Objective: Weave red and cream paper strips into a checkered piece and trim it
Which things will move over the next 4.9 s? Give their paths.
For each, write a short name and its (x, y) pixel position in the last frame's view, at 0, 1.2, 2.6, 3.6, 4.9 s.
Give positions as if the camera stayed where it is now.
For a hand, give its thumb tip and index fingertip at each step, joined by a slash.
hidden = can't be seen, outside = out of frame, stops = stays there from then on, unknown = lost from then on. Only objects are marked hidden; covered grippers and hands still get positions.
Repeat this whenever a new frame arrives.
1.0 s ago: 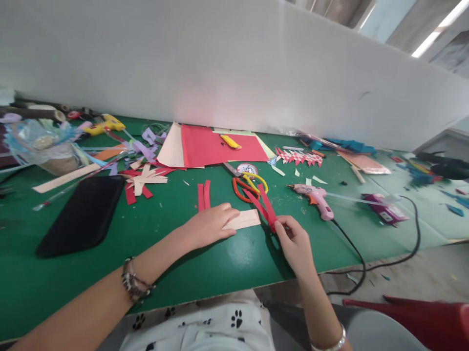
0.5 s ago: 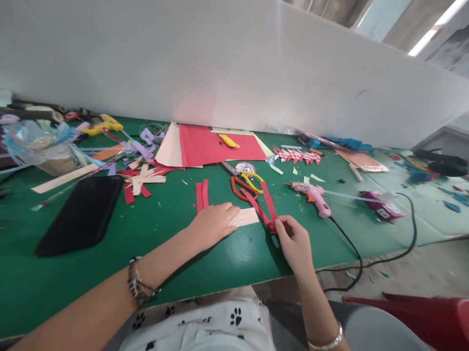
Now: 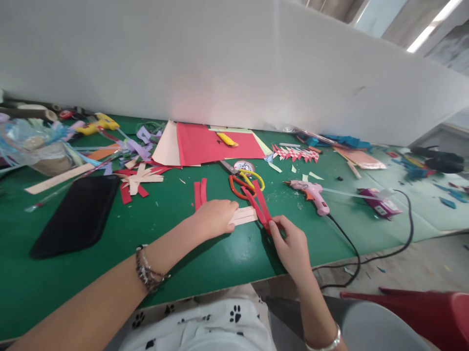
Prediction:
long red paper strip: (265, 214) (256, 218) (244, 246) (243, 249) (255, 255)
right hand: (273, 222)/(268, 228) (266, 232)/(260, 237) (255, 250)/(252, 259) (253, 229)/(247, 231) (253, 220)/(254, 220)

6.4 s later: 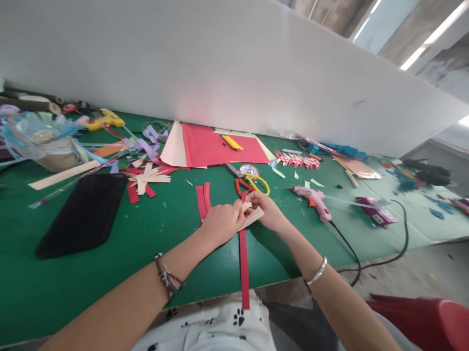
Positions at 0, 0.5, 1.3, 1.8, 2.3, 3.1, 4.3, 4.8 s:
woven piece of cream and red paper strips: (236, 218) (238, 219) (240, 219) (237, 218) (227, 225) (222, 226) stops
left hand: (243, 211)/(237, 211) (241, 220)/(240, 217) (240, 223)/(238, 224) (245, 215)/(240, 219) (208, 231)/(214, 236) (217, 242)/(214, 229) (205, 229)/(207, 236) (204, 230)/(206, 237)
right hand: (244, 210)/(249, 204) (240, 192)/(248, 190) (234, 190)/(242, 187) (236, 189)/(239, 187) (258, 183)/(257, 183) (248, 222)/(240, 219) (253, 294)/(234, 245) (240, 286)/(230, 273)

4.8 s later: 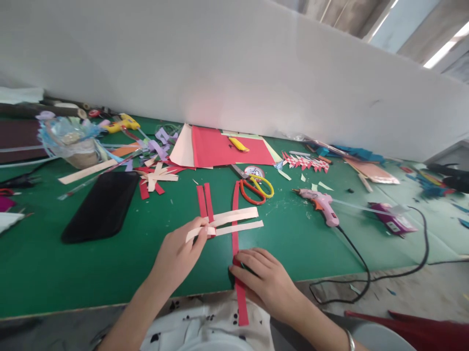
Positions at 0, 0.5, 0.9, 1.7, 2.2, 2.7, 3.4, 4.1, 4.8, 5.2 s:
long red paper strip: (236, 251) (231, 265) (224, 255) (240, 243) (238, 244) stops
left hand: (206, 227)/(209, 234) (208, 230)/(209, 238) (209, 229)/(209, 236) (226, 231)/(218, 227) (224, 224)/(221, 220) (227, 220)/(225, 218) (229, 218)/(226, 222) (230, 222)/(222, 221) (227, 218)/(220, 222) (229, 217)/(219, 221)
right hand: (239, 283)/(230, 270) (239, 274)/(230, 261) (229, 255)/(219, 245) (243, 242)/(232, 244) (243, 242)/(229, 241) (244, 243)/(229, 241) (243, 243)/(229, 242) (243, 244)/(229, 242) (243, 244)/(228, 242) (253, 241)/(236, 241)

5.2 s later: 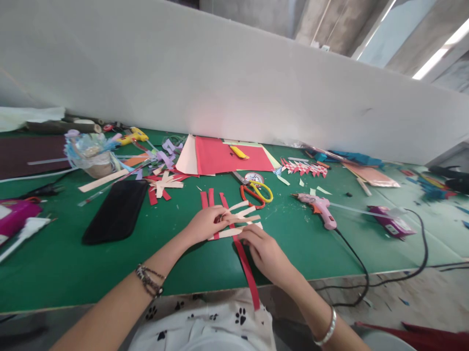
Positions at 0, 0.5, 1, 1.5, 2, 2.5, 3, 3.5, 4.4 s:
long red paper strip: (240, 249) (240, 250) (239, 248) (238, 250) (235, 252) (234, 252) (230, 251) stops
right hand: (253, 243)/(238, 243) (237, 199)/(227, 192) (226, 202)/(215, 193) (231, 198)/(230, 198) (242, 198)/(239, 189) (246, 202)/(244, 192) (253, 204)/(253, 199) (259, 211)/(260, 209) (246, 206)/(248, 204)

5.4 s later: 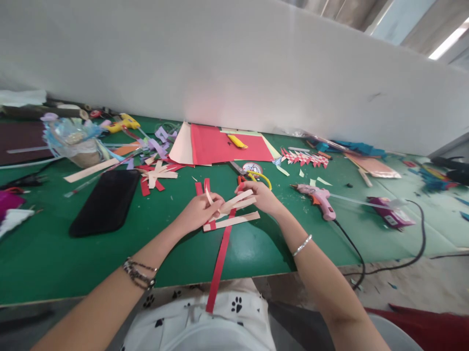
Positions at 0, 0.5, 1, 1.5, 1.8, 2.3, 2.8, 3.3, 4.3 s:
left hand: (222, 202)/(223, 208) (228, 209)/(221, 212) (226, 207)/(221, 211) (226, 207)/(221, 210) (228, 208)/(221, 211) (226, 208)/(222, 212) (225, 206)/(222, 210) (227, 204)/(221, 209) (225, 211)/(221, 208)
right hand: (236, 197)/(239, 195) (236, 195)/(239, 195) (237, 192)/(238, 197) (234, 188)/(234, 193) (233, 188)/(232, 191) (228, 187)/(228, 191) (232, 186)/(226, 178) (238, 182)/(232, 180) (234, 208)/(232, 207)

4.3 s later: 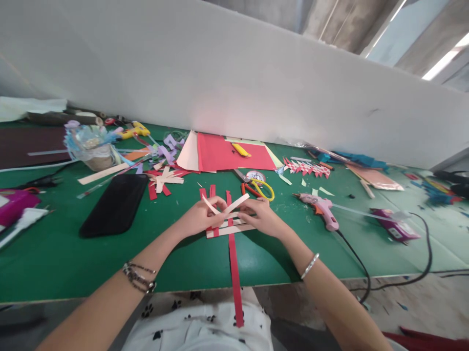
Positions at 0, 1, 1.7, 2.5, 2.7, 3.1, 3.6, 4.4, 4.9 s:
right hand: (238, 214)/(236, 214) (249, 207)/(253, 213) (243, 201)/(242, 210) (242, 201)/(240, 204) (242, 215)/(239, 209) (241, 214)/(240, 214) (240, 212)/(238, 214) (245, 289)/(227, 267) (238, 276)/(232, 274)

